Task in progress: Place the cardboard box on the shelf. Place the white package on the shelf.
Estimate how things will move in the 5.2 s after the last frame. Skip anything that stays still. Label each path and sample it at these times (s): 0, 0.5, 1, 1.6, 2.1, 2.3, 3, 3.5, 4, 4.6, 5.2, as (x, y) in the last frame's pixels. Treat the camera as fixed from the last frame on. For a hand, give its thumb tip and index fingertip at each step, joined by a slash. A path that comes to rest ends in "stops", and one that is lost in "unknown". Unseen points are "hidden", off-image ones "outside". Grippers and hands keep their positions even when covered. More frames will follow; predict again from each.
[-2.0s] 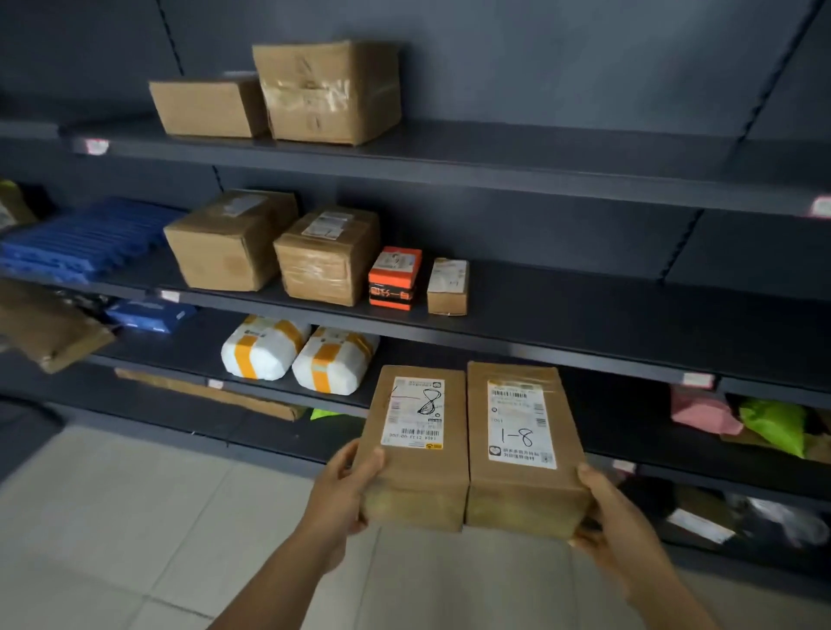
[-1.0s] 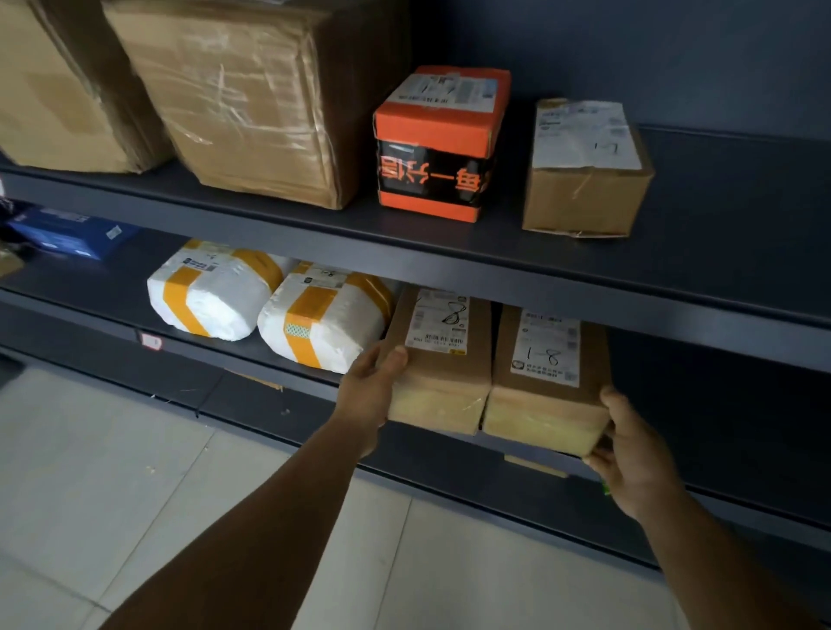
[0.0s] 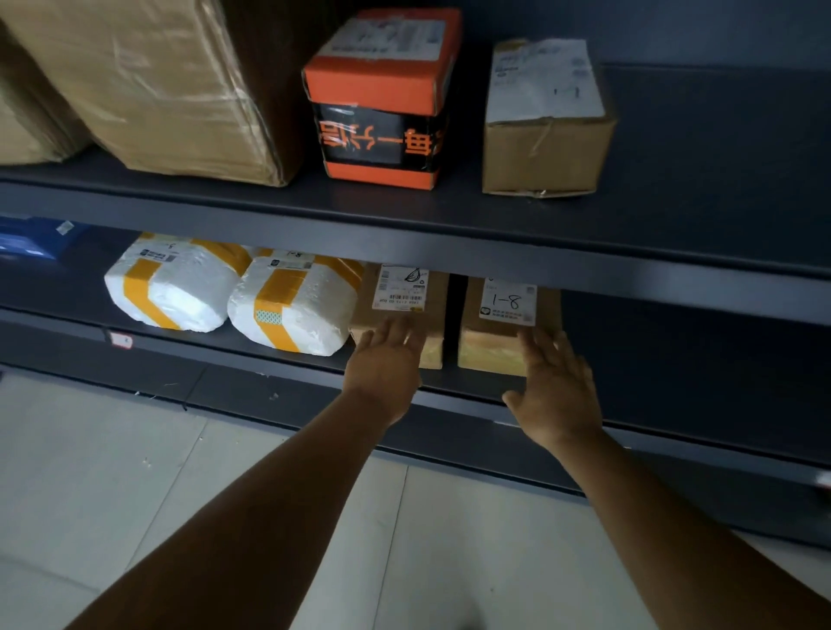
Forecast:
brown cardboard box marked 1-8: (509, 322) (525, 341) stops
left hand: (417, 368)/(421, 310) outside/(587, 464) unknown
right hand: (502, 383)/(527, 319) outside/(772, 529) unknown

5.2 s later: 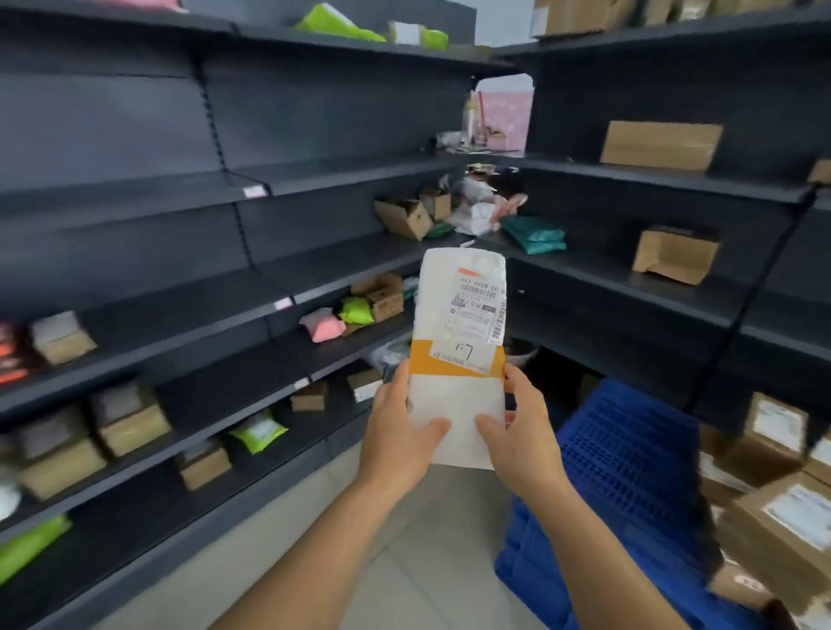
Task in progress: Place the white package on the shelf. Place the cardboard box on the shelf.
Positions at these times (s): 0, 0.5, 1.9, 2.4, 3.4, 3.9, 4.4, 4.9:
white foam package with yellow tape: (458, 356) (252, 303) (106, 302) (95, 290) (117, 299) stops
left hand: (444, 414)/(416, 352) (244, 337)/(213, 301) (101, 312)/(82, 301) (111, 313)/(90, 289) (335, 350)/(342, 318) (507, 400)/(515, 363) (659, 435)/(672, 401) (743, 431)/(748, 401)
right hand: (480, 417)/(493, 362) (277, 332)/(282, 291) (119, 308)/(125, 290) (125, 315)/(134, 287) (353, 362)/(381, 331) (528, 420)/(563, 389) (685, 464)/(742, 449) (793, 461)/outside

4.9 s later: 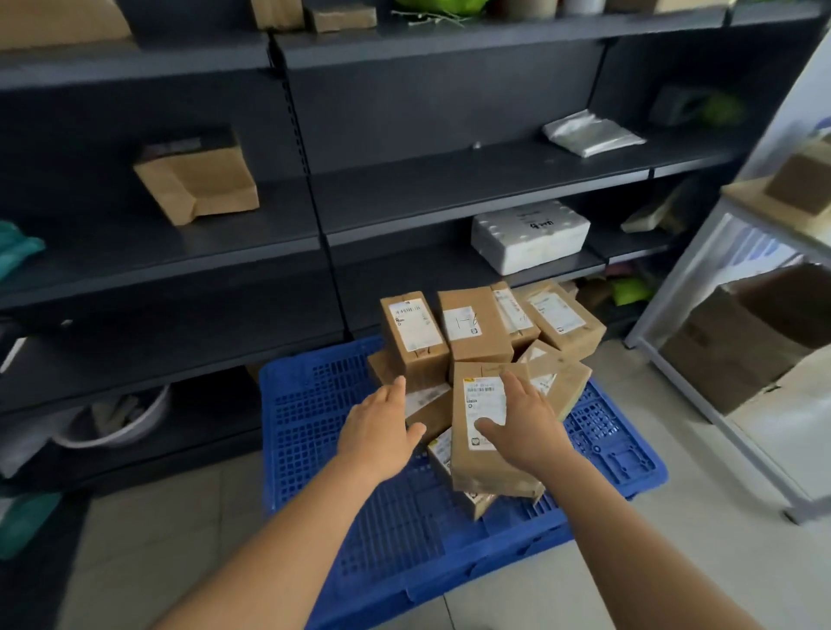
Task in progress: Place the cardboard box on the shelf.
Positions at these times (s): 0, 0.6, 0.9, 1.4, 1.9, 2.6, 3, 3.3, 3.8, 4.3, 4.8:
narrow cardboard box with large label: (414, 336) (413, 332) (409, 336) (400, 319) (292, 288) hidden hidden hidden hidden hidden hidden
wide cardboard box with small label marked 1-6: (474, 325) (475, 322) (471, 325) (460, 307) (375, 258) outside hidden hidden hidden hidden hidden
left hand: (423, 417)/(400, 367) (423, 351)/(389, 333) (426, 348)/(392, 341) (413, 334)/(380, 324) (320, 327)/(284, 300) unknown
right hand: (475, 415)/(503, 364) (491, 338)/(505, 330) (479, 336)/(495, 333) (474, 315)/(478, 308) (412, 283)/(408, 250) outside unknown

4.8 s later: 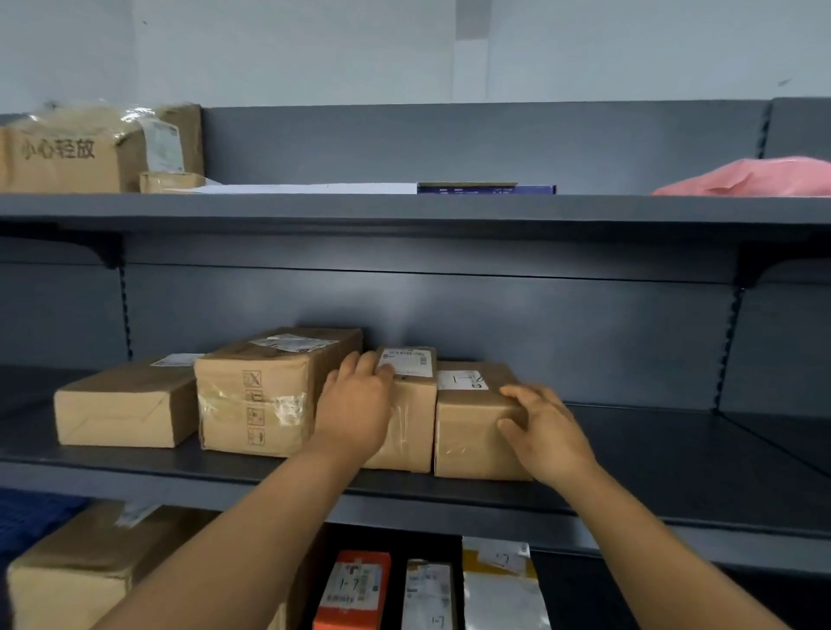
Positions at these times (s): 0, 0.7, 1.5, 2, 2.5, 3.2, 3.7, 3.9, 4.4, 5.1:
left hand: (384, 396)/(391, 357) (529, 493)/(512, 404) outside unknown
right hand: (502, 415)/(501, 383) (579, 503)/(595, 418) outside unknown

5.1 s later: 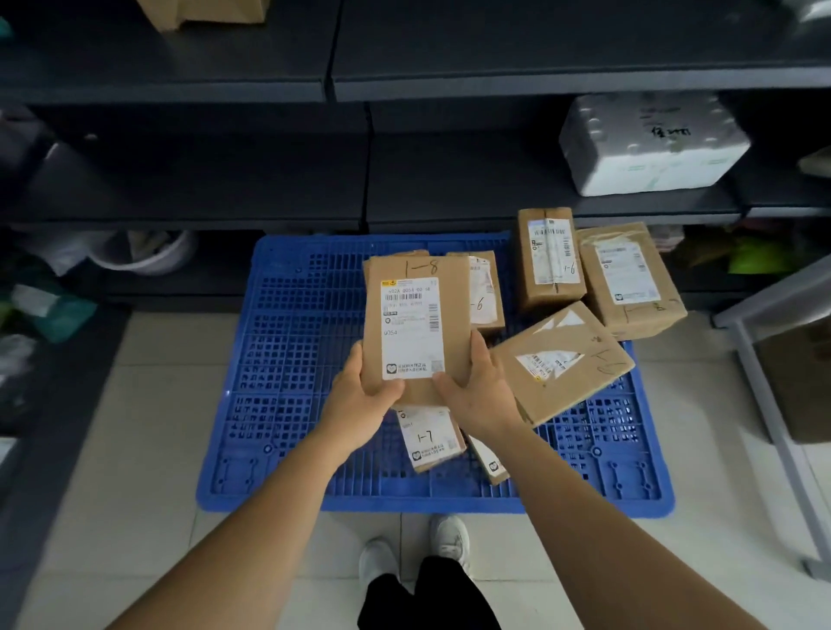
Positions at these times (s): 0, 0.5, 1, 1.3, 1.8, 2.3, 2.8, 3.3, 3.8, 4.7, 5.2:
large cardboard box marked 1-8: (417, 329) (335, 367) (314, 452) (326, 463) (326, 462) (323, 458) (306, 466) (85, 573) outside outside outside
small cardboard box marked 1-7: (430, 436) (430, 436) (430, 436) (430, 436) (424, 416) (401, 428) (390, 429) (215, 460) outside outside outside
left hand: (405, 381)/(366, 337) (317, 419)/(300, 386) (287, 510)/(278, 470) (293, 522)/(285, 478) (302, 521)/(301, 500) (302, 514)/(301, 498) (295, 524)/(280, 513) outside outside outside outside
right hand: (437, 371)/(467, 325) (360, 404)/(384, 354) (334, 498)/(356, 450) (351, 516)/(367, 460) (402, 475)/(443, 424) (388, 484)/(425, 424) (378, 489)/(409, 424) (210, 552)/(238, 445) outside outside outside

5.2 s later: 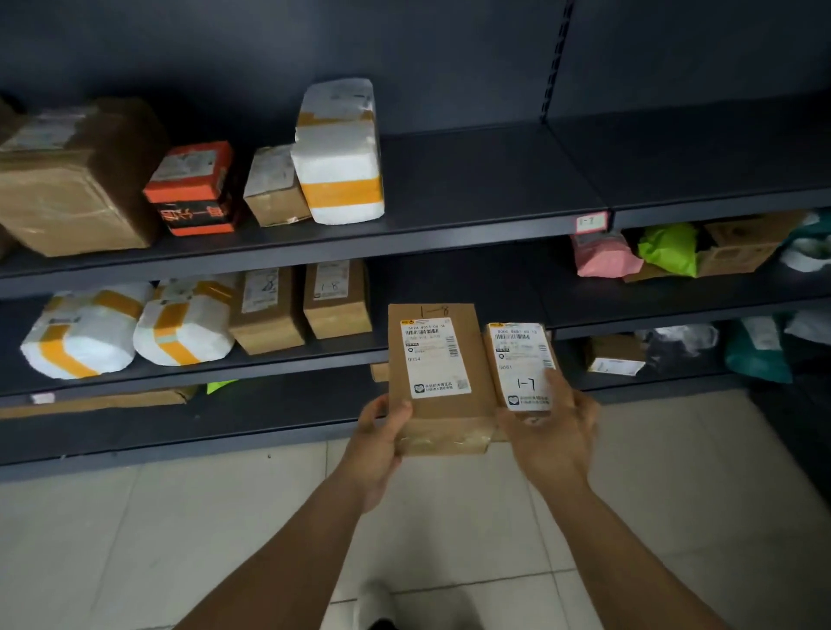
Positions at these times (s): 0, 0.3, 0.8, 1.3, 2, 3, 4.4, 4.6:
large cardboard box marked 1-8: (439, 375) (430, 341) (414, 306) (408, 294) (411, 309) stops
small cardboard box marked 1-7: (522, 370) (495, 346) (470, 321) (470, 324) (468, 216) (414, 129) hidden hidden
left hand: (412, 403)/(405, 394) (407, 355)/(404, 354) (418, 335)/(404, 303) (417, 322)/(406, 290) (463, 278)/(458, 205) (396, 169)/(405, 120) outside unknown
right hand: (505, 407)/(554, 367) (479, 379)/(520, 346) (457, 348)/(491, 320) (456, 360)/(490, 325) (450, 266)/(498, 215) (433, 177)/(435, 127) outside unknown

